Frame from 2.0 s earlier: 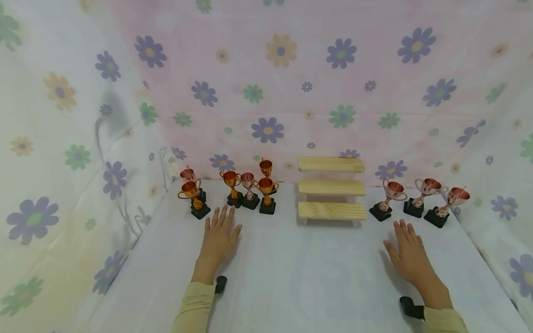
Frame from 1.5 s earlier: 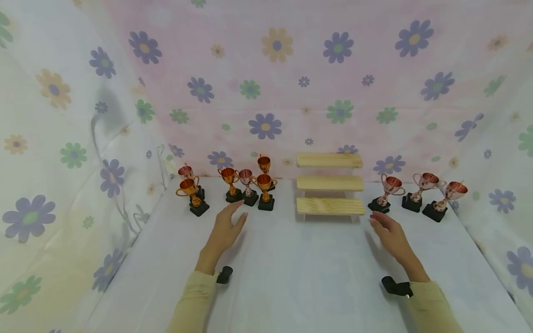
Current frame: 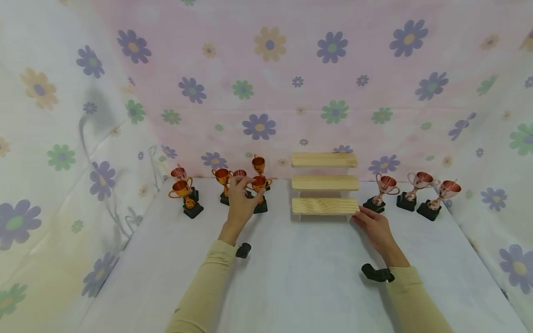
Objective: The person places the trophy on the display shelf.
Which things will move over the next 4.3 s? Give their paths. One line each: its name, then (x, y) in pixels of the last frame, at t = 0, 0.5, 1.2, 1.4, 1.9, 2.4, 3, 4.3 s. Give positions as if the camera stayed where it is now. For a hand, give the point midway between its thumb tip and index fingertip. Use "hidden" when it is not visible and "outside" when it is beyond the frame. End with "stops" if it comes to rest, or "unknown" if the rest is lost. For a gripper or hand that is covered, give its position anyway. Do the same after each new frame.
gold trophy with black base: (260, 193) (261, 193) (261, 194) (261, 194) (264, 193) (277, 189) (302, 173) (349, 144)
left hand: (255, 185) (255, 182) (256, 185) (256, 185) (261, 183) (272, 176) (300, 158) (349, 129)

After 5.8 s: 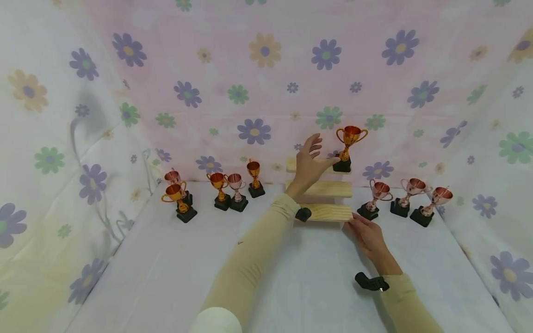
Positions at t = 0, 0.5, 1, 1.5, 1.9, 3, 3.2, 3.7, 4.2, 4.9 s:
left hand: (324, 145) (292, 189) (232, 229) (154, 228) (144, 206) (170, 191) (171, 190) (172, 190) (172, 193) (172, 198)

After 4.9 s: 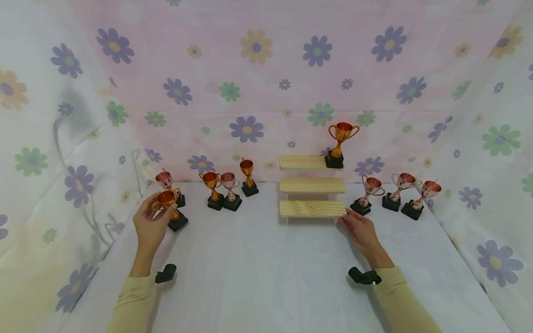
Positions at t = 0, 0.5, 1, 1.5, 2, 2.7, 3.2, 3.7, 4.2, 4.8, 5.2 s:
gold trophy with black base: (172, 211) (180, 215) (195, 213) (221, 206) (252, 201) (289, 175) (300, 153) (308, 149) (314, 146) stops
left hand: (163, 199) (172, 202) (188, 200) (214, 193) (248, 190) (286, 164) (299, 142) (308, 134) (312, 131) (310, 132) (288, 158)

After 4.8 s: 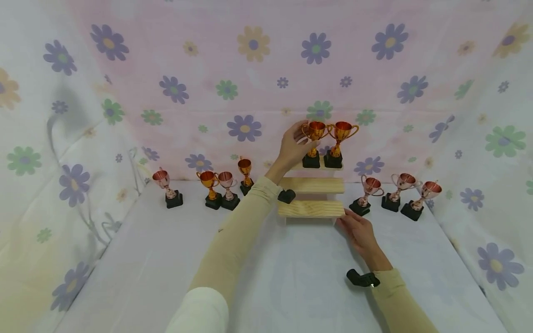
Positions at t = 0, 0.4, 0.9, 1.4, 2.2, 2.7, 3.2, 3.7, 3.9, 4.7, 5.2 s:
rose-gold trophy with black base: (167, 189) (167, 189) (167, 189) (167, 189) (167, 189) (167, 189) (168, 189) (168, 190) (165, 192) (164, 213) (184, 220)
left hand: (308, 131) (286, 158) (260, 214) (188, 221) (147, 181) (157, 177) (160, 178) (159, 178) (156, 181) (153, 199) (173, 208)

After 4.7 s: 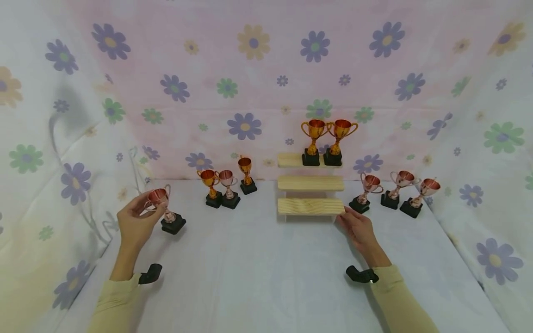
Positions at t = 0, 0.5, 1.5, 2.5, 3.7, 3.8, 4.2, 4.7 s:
rose-gold trophy with black base: (166, 211) (186, 217) (263, 198) (276, 140) (290, 141) stops
left hand: (154, 198) (174, 206) (257, 187) (269, 126) (283, 125) (281, 126) (264, 136) (230, 161)

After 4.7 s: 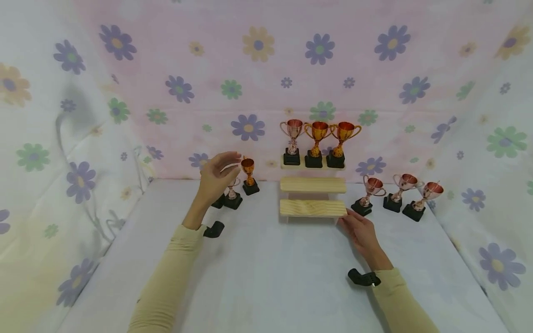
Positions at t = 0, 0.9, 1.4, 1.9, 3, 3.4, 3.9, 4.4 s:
gold trophy with black base: (214, 188) (214, 188) (214, 188) (213, 188) (209, 195) (208, 204) (222, 219) (238, 225)
left hand: (234, 162) (193, 208) (197, 188) (203, 177) (202, 182) (202, 191) (218, 205) (235, 209)

